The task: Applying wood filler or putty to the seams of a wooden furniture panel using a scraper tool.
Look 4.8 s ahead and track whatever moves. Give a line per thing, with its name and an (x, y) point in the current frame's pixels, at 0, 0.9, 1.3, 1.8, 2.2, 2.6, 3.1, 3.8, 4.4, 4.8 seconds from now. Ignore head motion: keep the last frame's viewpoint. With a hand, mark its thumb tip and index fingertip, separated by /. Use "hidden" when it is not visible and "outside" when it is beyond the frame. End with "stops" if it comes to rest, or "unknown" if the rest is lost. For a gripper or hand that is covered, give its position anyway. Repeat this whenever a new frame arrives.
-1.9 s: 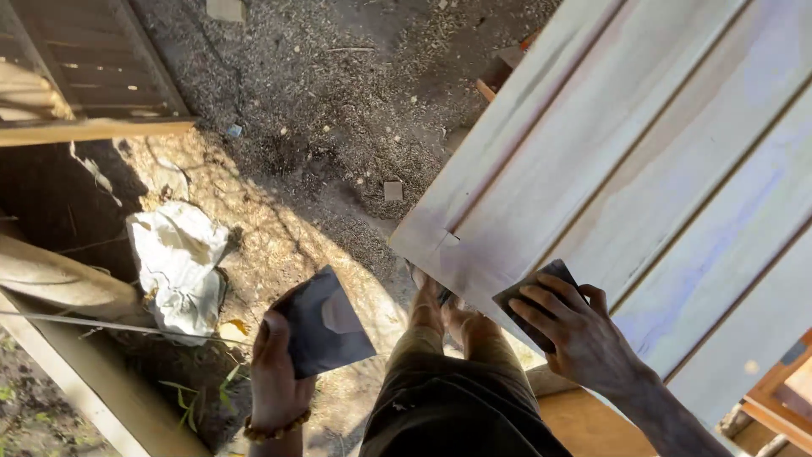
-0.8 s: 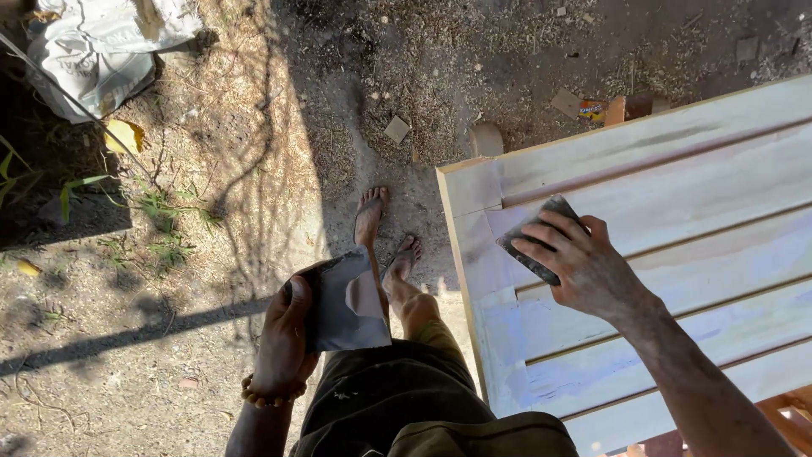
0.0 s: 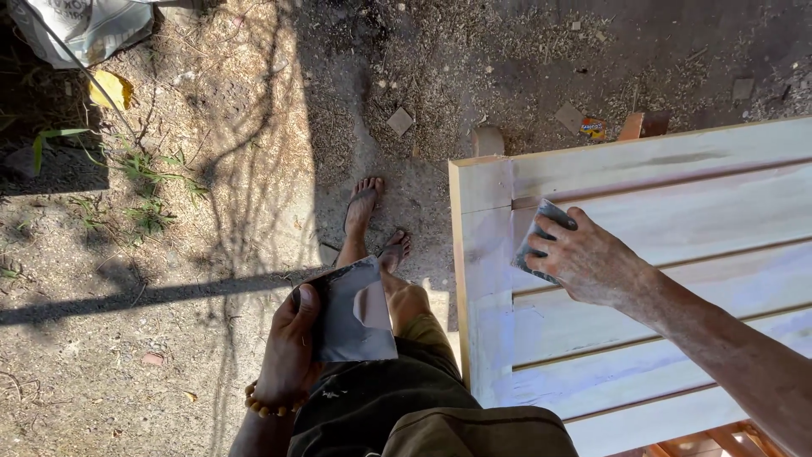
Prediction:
wide metal scraper with putty: (353, 312) (454, 305) (501, 378) (451, 324) (426, 317) (419, 333) (407, 343) (395, 355) (448, 398) outside
small dark metal scraper: (544, 239) (556, 307) (561, 396) (540, 368) (530, 319) (535, 330) (531, 318) (525, 317) (522, 420) outside
left hand: (303, 286)/(339, 284) (409, 275)/(435, 266) (476, 334)/(505, 336) (421, 292)/(445, 283) (396, 290)/(416, 278) (389, 306)/(409, 294) (378, 317)/(399, 306) (369, 329)/(390, 318) (421, 364)/(444, 349) (446, 432)/(459, 437)
right hand: (566, 280)/(532, 255) (562, 333)/(536, 291) (567, 425)/(545, 395) (541, 402)/(522, 363) (522, 351)/(514, 313) (526, 369)/(520, 322) (524, 347)/(514, 311) (539, 347)/(525, 308) (527, 445)/(512, 407) outside

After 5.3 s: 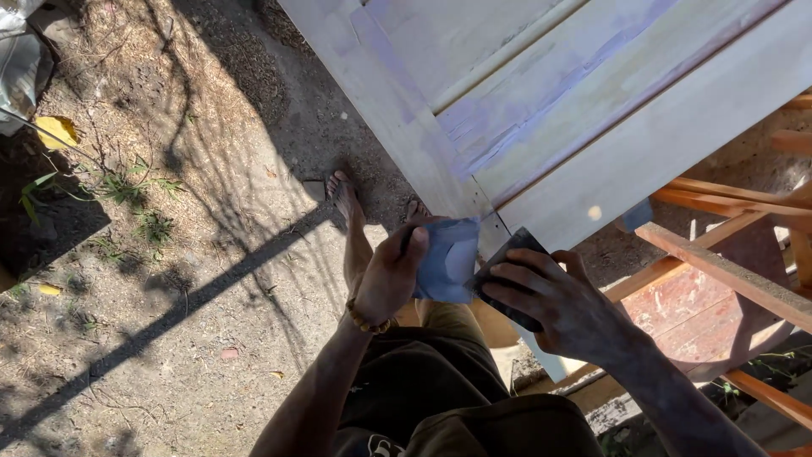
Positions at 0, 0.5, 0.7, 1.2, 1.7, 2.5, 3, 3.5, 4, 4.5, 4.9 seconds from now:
wide metal scraper with putty: (444, 260) (375, 260) (386, 263) (385, 277) (470, 293) (456, 282) (410, 290) (450, 311) (510, 337) (463, 331) (460, 346)
small dark metal scraper: (514, 278) (505, 191) (506, 192) (505, 205) (531, 325) (545, 288) (541, 238) (533, 279) (580, 339) (571, 245) (513, 188)
left hand: (421, 232)/(437, 222) (326, 249)/(353, 231) (340, 251)/(366, 238) (341, 266)/(368, 253) (421, 271)/(439, 256) (427, 259)/(443, 245) (366, 285)/(389, 268) (400, 302)/(416, 282) (462, 319)/(491, 307) (427, 357)/(437, 319) (431, 375)/(435, 343)
right hand: (536, 317)/(485, 288) (511, 230)/(483, 193) (510, 235)/(483, 195) (515, 251)/(485, 216) (536, 334)/(509, 305) (568, 322)/(521, 305) (555, 278)/(523, 251) (557, 289)/(524, 261) (582, 343)/(564, 326) (608, 272)/(554, 274) (572, 208)/(514, 215)

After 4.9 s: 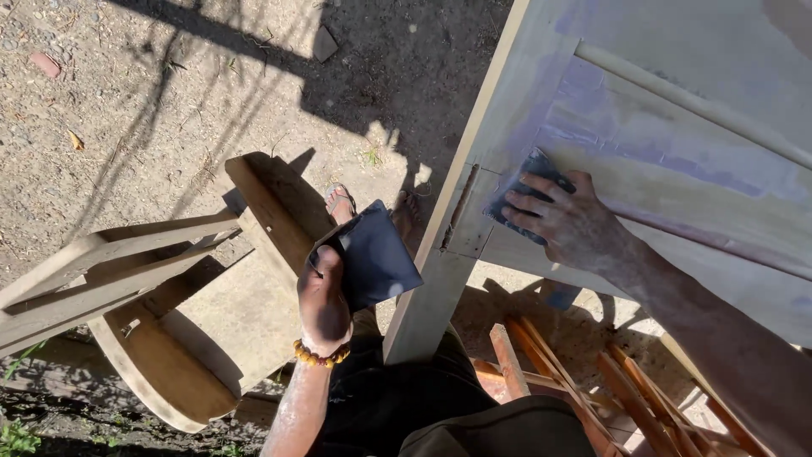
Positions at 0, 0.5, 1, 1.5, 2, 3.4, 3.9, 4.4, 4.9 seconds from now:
wide metal scraper with putty: (374, 256) (383, 257) (372, 263) (369, 286) (371, 283) (463, 298) (361, 220) (348, 256) (327, 261)
small dark metal scraper: (527, 194) (525, 210) (524, 226) (503, 247) (566, 207) (546, 292) (521, 206) (493, 218) (478, 270)
left hand: (326, 253)/(351, 236) (345, 256)/(368, 265) (330, 256)/(362, 243) (325, 276)/(348, 277) (332, 277)/(354, 286) (436, 254)/(463, 260) (302, 202)/(342, 210) (300, 231)/(336, 227) (282, 235)/(304, 253)
right hand: (544, 251)/(506, 214) (547, 257)/(506, 226) (534, 295)/(500, 242) (512, 295)/(482, 258) (567, 223)/(560, 199) (560, 335)/(520, 286) (527, 231)/(510, 198) (505, 243)/(486, 196) (497, 297)/(470, 249)

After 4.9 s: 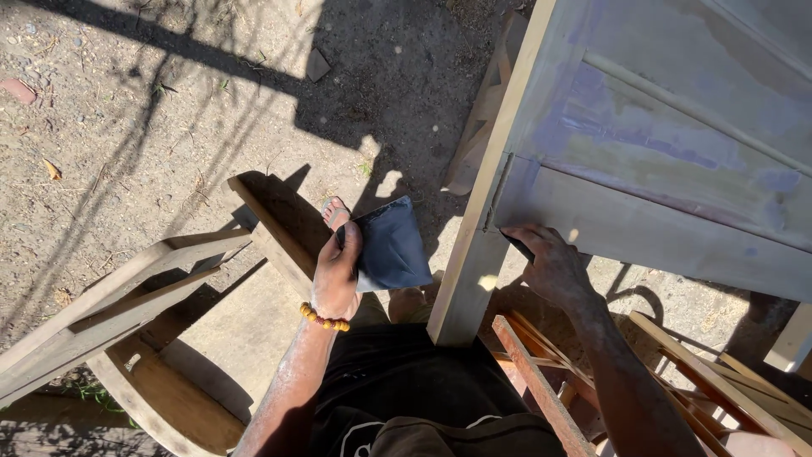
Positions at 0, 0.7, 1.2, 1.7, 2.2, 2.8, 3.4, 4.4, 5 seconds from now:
wide metal scraper with putty: (391, 246) (398, 257) (474, 304) (527, 297) (531, 132) outside outside outside outside
small dark metal scraper: (518, 244) (500, 257) (554, 316) (442, 346) (532, 203) (651, 21) (582, 40) (332, 31) outside
left hand: (351, 225)/(367, 241) (361, 232)/(388, 236) (459, 264)/(473, 273) (533, 260)/(528, 263) (562, 106)/(568, 106) outside outside outside outside
right hand: (537, 265)/(508, 227) (511, 278)/(501, 246) (541, 334)/(559, 302) (426, 390)/(447, 358) (463, 221)/(523, 165) (609, 32)/outside (558, 43)/(603, 42) (320, 13)/(340, 54) outside

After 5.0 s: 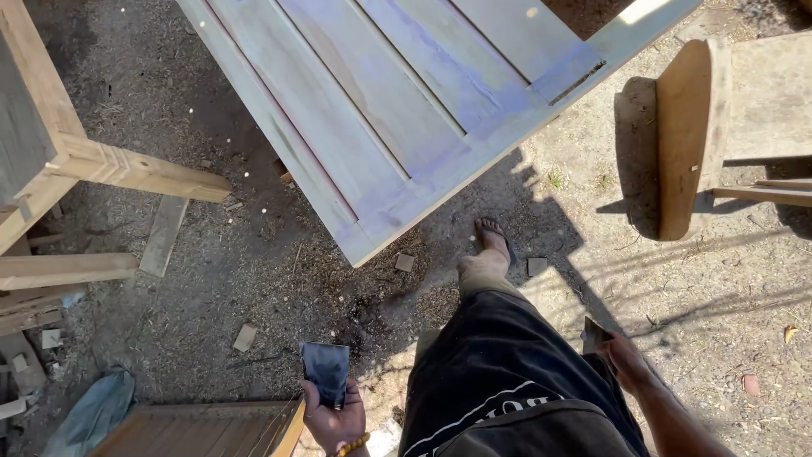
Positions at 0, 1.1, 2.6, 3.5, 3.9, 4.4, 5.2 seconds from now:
wide metal scraper with putty: (326, 372) (260, 347) (137, 111) outside outside outside outside
small dark metal scraper: (595, 336) (406, 228) (113, 78) outside outside outside outside
left hand: (300, 381)/(312, 368) (231, 356)/(240, 345) (110, 102)/(137, 106) outside outside outside outside
right hand: (595, 343)/(586, 330) (411, 249)/(397, 225) (114, 94)/(108, 63) (115, 22)/outside outside outside outside

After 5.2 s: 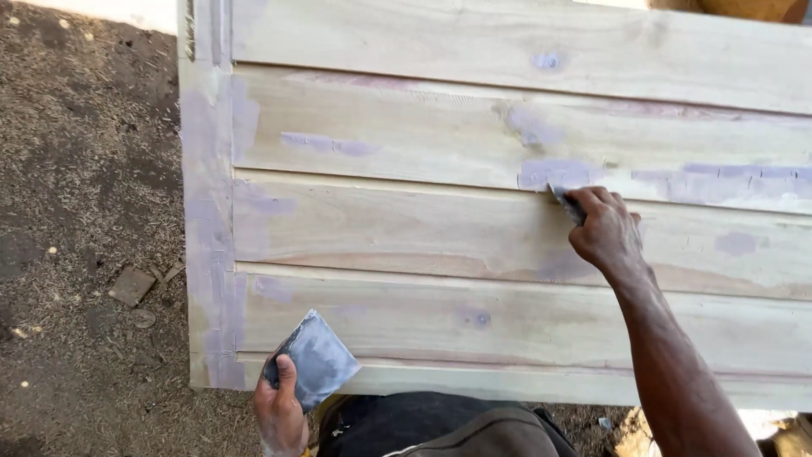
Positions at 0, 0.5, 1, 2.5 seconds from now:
wide metal scraper with putty: (315, 359) (312, 347) (372, 321) (336, 352)
small dark metal scraper: (566, 203) (542, 193) (519, 194) (402, 352)
left hand: (280, 351)/(296, 343) (274, 343)/(293, 334) (330, 310)/(357, 295) (316, 353)/(332, 316)
right hand: (589, 224)/(573, 190) (558, 223)/(543, 188) (538, 224)/(529, 184) (419, 368)/(379, 362)

